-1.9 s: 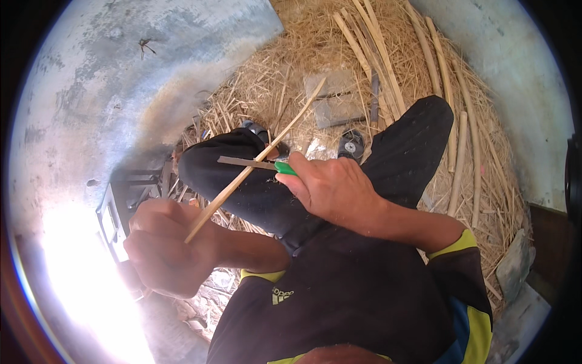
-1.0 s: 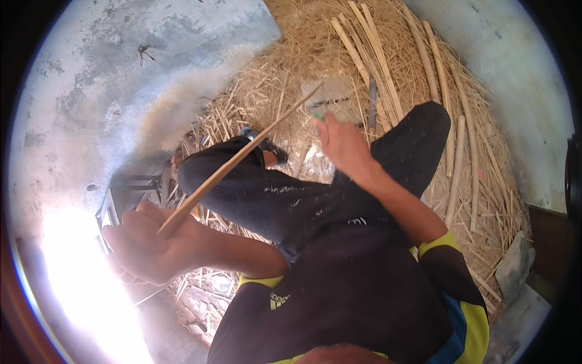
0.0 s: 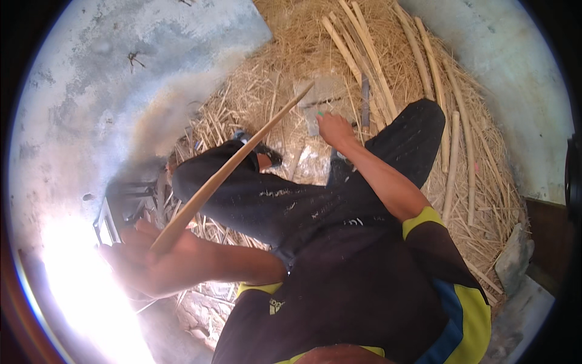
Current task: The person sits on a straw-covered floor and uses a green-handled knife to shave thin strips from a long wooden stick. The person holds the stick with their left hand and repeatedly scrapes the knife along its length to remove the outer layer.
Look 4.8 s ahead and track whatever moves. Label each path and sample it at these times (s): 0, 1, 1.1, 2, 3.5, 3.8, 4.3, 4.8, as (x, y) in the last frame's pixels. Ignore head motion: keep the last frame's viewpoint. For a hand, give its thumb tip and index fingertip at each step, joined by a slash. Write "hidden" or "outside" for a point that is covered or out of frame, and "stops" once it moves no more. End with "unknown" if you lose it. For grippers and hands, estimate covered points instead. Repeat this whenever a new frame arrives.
green-handled utility knife: (321, 114) (312, 111) (308, 114) (331, 101) (344, 111) (280, 133) (303, 130) (318, 127)
left hand: (105, 242)/(134, 269) (110, 252)/(120, 260) (112, 249)/(124, 264) (112, 254)/(139, 274) (114, 244)/(119, 247) (103, 247)/(131, 270) (104, 241)/(131, 269) (111, 242)/(136, 263)
right hand: (312, 114)/(322, 116) (307, 120)/(317, 119) (308, 117)/(318, 116) (330, 110)/(336, 104) (338, 119)/(342, 110) (285, 138)/(290, 133) (304, 136)/(311, 132) (316, 129)/(325, 128)

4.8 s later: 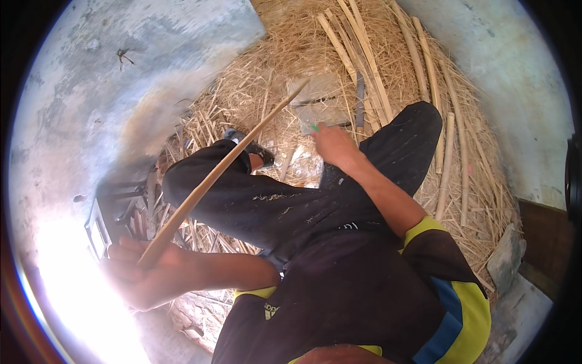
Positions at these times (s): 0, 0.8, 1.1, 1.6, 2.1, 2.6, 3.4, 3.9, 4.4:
long shaved bamboo strip: (221, 167) (224, 173) (219, 175) (215, 170) (204, 173) (206, 161) (181, 186) (193, 135) (196, 129)
green-handled utility knife: (315, 128) (312, 108) (311, 102) (284, 111) (314, 101) (274, 100) (292, 104) (348, 104) (339, 129)
left hand: (104, 259)/(132, 281) (111, 254)/(133, 261) (102, 265)/(138, 290) (106, 254)/(134, 263) (90, 249)/(121, 276) (96, 247)/(121, 260) (67, 211)/(99, 255) (59, 184)/(80, 218) (60, 179)/(72, 207)
right hand: (313, 131)/(321, 130) (320, 118)/(324, 117) (312, 110)/(318, 108) (290, 115)/(296, 110) (316, 105)/(322, 103) (282, 109)/(289, 101) (294, 108)/(303, 103) (346, 107)/(355, 108) (356, 133)/(361, 131)

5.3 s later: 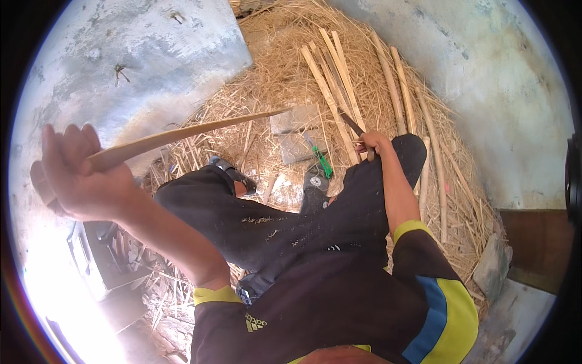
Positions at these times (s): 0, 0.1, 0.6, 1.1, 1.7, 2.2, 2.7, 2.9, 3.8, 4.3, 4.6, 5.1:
long shaved bamboo strip: (180, 134) (176, 132) (172, 117) (175, 103) (172, 106) (183, 102) (187, 86) (187, 82) (184, 100) (179, 129) (181, 134) (170, 176)
green-handled utility knife: (321, 159) (321, 159) (321, 159) (321, 159) (321, 159) (321, 159) (321, 159) (321, 159) (321, 159) (313, 150) (324, 150) (334, 145)
large dark knife with wooden handle: (356, 128) (351, 116) (292, 101) (261, 97) (285, 122) (299, 130) (283, 102) (300, 123) (303, 127) (332, 124) stops
left hand: (63, 129)/(64, 146) (55, 114)/(69, 147) (55, 86)/(68, 118) (69, 52)/(75, 89) (65, 46)/(67, 104) (66, 49)/(68, 102) (69, 46)/(74, 63) (62, 50)/(71, 56) (61, 90)/(54, 92) (43, 143)/(37, 166) (47, 155)/(45, 177) (66, 250)/(73, 224)
right hand: (354, 140)/(354, 143) (351, 136)/(349, 138) (316, 134)/(323, 130) (289, 129)/(299, 127) (291, 142)/(294, 149) (306, 146)/(313, 149) (288, 130)/(295, 131) (303, 140)/(312, 141) (316, 136)/(320, 141) (320, 163)/(325, 155) (319, 160)/(335, 147) (342, 159)/(349, 143)

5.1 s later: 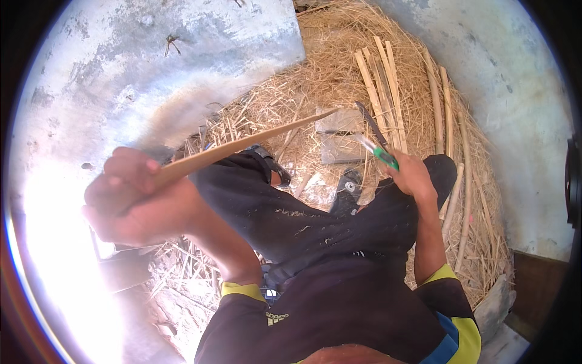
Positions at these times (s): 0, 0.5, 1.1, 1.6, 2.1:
long shaved bamboo strip: (227, 150) (243, 208) (256, 211) (270, 212) (278, 200)
green-handled utility knife: (380, 154) (335, 193) (273, 233) (285, 230) (292, 216)
left hand: (92, 203)/(108, 178) (134, 274)/(119, 245) (151, 283)/(168, 282) (177, 292)/(187, 295) (178, 304)/(193, 296)
right hand: (385, 169)/(394, 155) (336, 200)/(339, 194) (290, 244)/(301, 229) (303, 244)/(317, 234) (301, 243)/(318, 235)

